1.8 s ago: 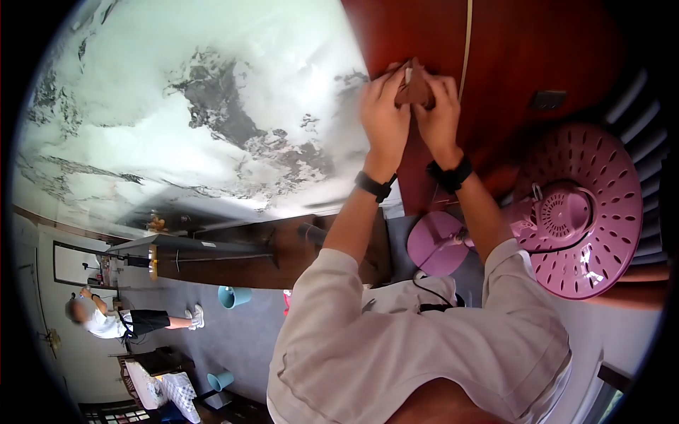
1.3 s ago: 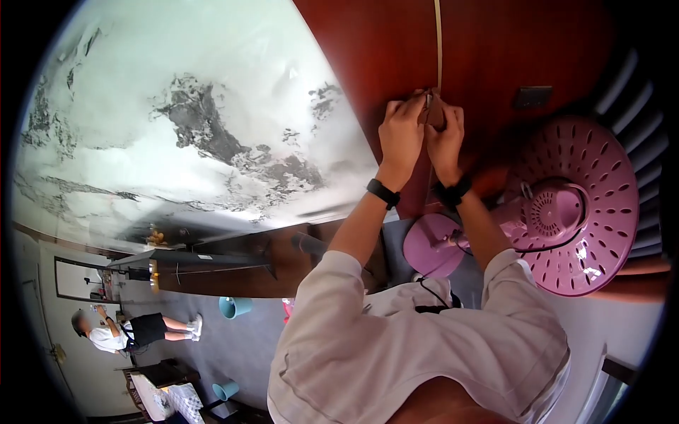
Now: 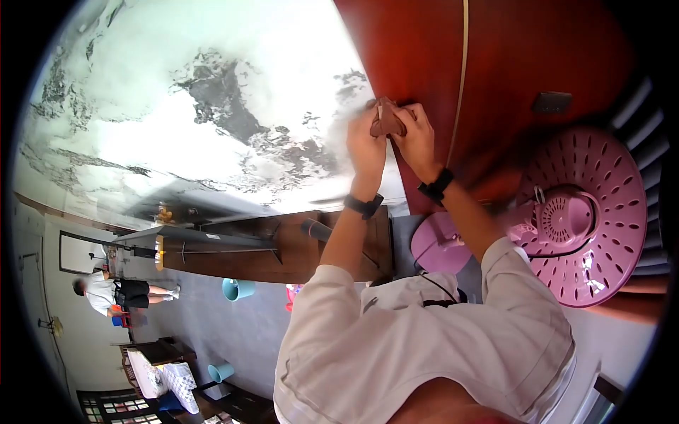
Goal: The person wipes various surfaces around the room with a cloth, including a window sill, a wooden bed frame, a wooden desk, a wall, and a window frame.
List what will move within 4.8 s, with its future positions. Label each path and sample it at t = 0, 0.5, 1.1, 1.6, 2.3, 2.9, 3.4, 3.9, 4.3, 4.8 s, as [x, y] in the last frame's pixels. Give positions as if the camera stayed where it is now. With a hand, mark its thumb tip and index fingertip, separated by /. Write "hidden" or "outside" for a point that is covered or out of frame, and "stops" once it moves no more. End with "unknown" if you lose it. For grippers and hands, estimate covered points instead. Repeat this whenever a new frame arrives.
brown cloth: [386, 120] [457, 103] [424, 98] [423, 219] [409, 357] outside outside outside outside outside
left hand: [379, 125]/[377, 105] [442, 109]/[450, 87] [412, 105]/[416, 80] [419, 222]/[420, 216] [402, 359]/[412, 351] outside outside outside outside outside
right hand: [393, 129]/[391, 106] [450, 114]/[461, 88] [424, 108]/[429, 78] [422, 228]/[429, 213] [401, 361]/[413, 360] outside outside outside outside outside

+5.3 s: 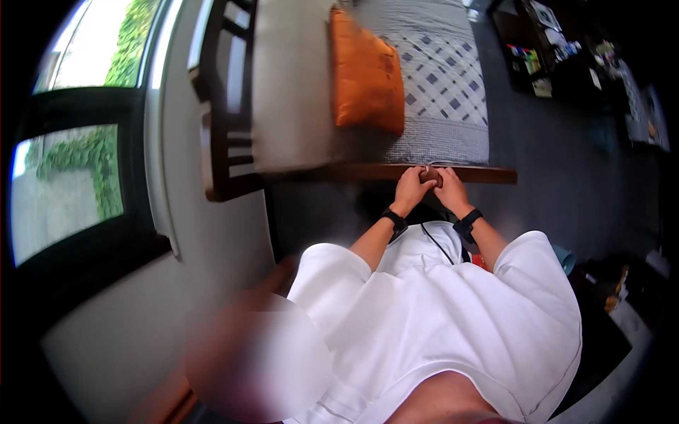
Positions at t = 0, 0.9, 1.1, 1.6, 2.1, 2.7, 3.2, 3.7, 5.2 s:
brown cloth: [431, 176] [177, 275] [160, 259] hidden hidden [149, 222] [152, 185] [145, 172] [140, 136]
left hand: [434, 182]/[426, 171] [176, 280]/[164, 276] [133, 339]/[125, 333] unknown
right hand: [434, 185]/[433, 171] [189, 277]/[171, 263] [168, 265]/[153, 252] unknown

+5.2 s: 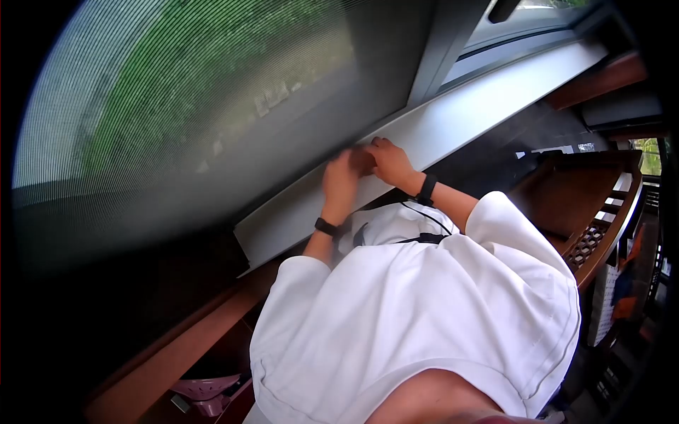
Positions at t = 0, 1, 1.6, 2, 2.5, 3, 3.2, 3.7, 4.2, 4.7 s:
brown cloth: [363, 160] [445, 113] [447, 118] [454, 101] [513, 28] [519, 29] [510, 24] outside [506, 46] [505, 53]
left hand: [355, 169]/[354, 150] [442, 121]/[439, 105] [443, 126]/[438, 107] [452, 108]/[448, 91] [509, 37]/[517, 17] [512, 32]/[521, 19] [503, 28]/[512, 14] outside [501, 52]/[500, 37] [503, 59]/[499, 44]
right hand: [370, 167]/[364, 152] [454, 121]/[447, 105] [458, 127]/[449, 107] [462, 110]/[456, 93] [511, 39]/[514, 15] [509, 32]/[515, 17] [505, 28]/[509, 10] outside [508, 51]/[504, 34] [510, 59]/[502, 42]

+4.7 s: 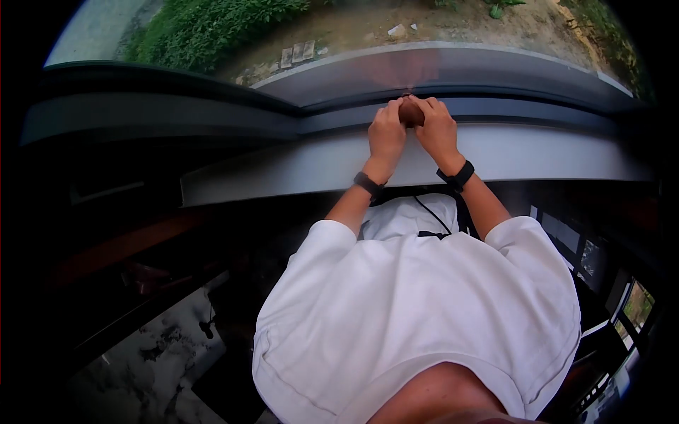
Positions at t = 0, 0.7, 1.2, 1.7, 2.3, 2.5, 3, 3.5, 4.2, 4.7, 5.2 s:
brown cloth: [411, 112] [354, 163] [380, 150] [362, 166] [414, 171] [412, 168] [460, 173] [500, 145] [502, 115] [511, 114] [507, 83]
left hand: [402, 119]/[401, 100] [350, 171]/[345, 155] [372, 159]/[369, 143] [358, 175]/[353, 157] [402, 176]/[407, 159] [403, 173]/[406, 155] [451, 180]/[453, 162] [492, 154]/[494, 137] [493, 123]/[500, 105] [505, 123]/[508, 105] [492, 90]/[508, 68]
right hand: [420, 121]/[411, 97] [367, 171]/[355, 151] [388, 162]/[379, 139] [373, 175]/[365, 157] [417, 181]/[415, 161] [418, 176]/[416, 158] [468, 181]/[462, 159] [504, 156]/[504, 137] [506, 127]/[507, 104] [513, 124]/[512, 102] [506, 104]/[521, 68]

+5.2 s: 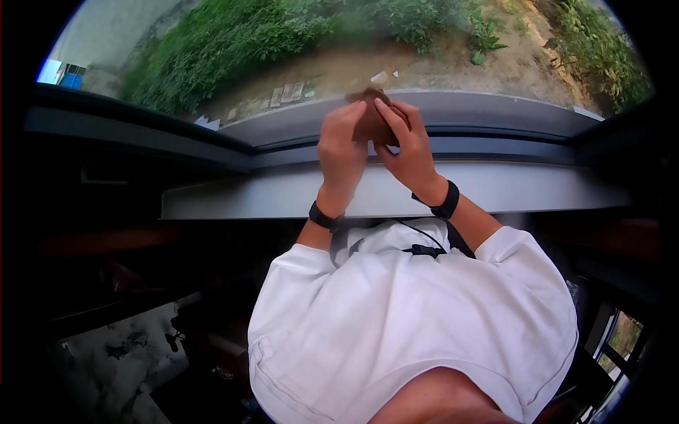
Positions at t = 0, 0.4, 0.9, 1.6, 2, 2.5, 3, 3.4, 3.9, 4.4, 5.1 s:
brown cloth: [373, 120] [397, 103] [327, 91] [370, 104] [459, 60] [493, 125] [599, 107] [582, 139] [554, 147] [518, 144] [564, 166]
left hand: [363, 129]/[366, 107] [381, 109]/[391, 90] [317, 100]/[315, 77] [353, 111]/[358, 87] [430, 68]/[457, 37] [479, 126]/[497, 111] [584, 102]/[605, 98] [576, 137]/[587, 130] [550, 150]/[552, 145] [518, 149]/[518, 138] [559, 166]/[565, 157]
right hand: [383, 140]/[378, 104] [404, 110]/[402, 87] [350, 97]/[326, 71] [382, 109]/[374, 85] [462, 72]/[469, 37] [494, 129]/[502, 111] [592, 107]/[610, 96] [576, 137]/[585, 129] [552, 153]/[553, 141] [520, 153]/[520, 143] [559, 172]/[565, 158]

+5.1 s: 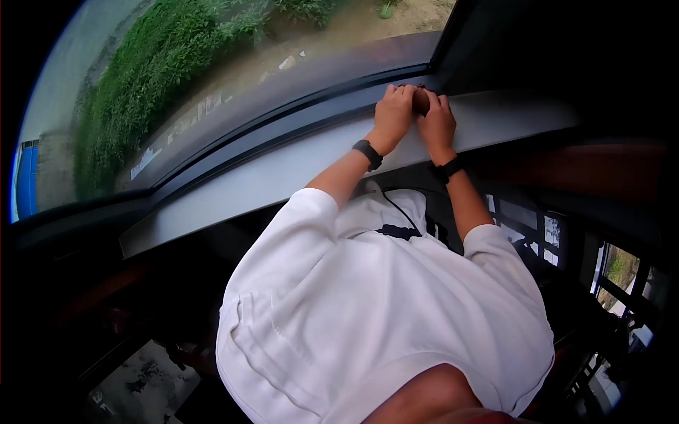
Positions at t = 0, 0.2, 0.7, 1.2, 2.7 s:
brown cloth: [420, 101] [362, 111] [318, 127] [380, 141] [484, 43]
left hand: [407, 104]/[413, 90] [354, 122]/[354, 102] [311, 136]/[311, 117] [369, 150]/[372, 132] [462, 47]/[483, 18]
right hand: [418, 111]/[422, 90] [370, 121]/[365, 100] [334, 132]/[322, 115] [387, 152]/[385, 135] [476, 61]/[496, 33]

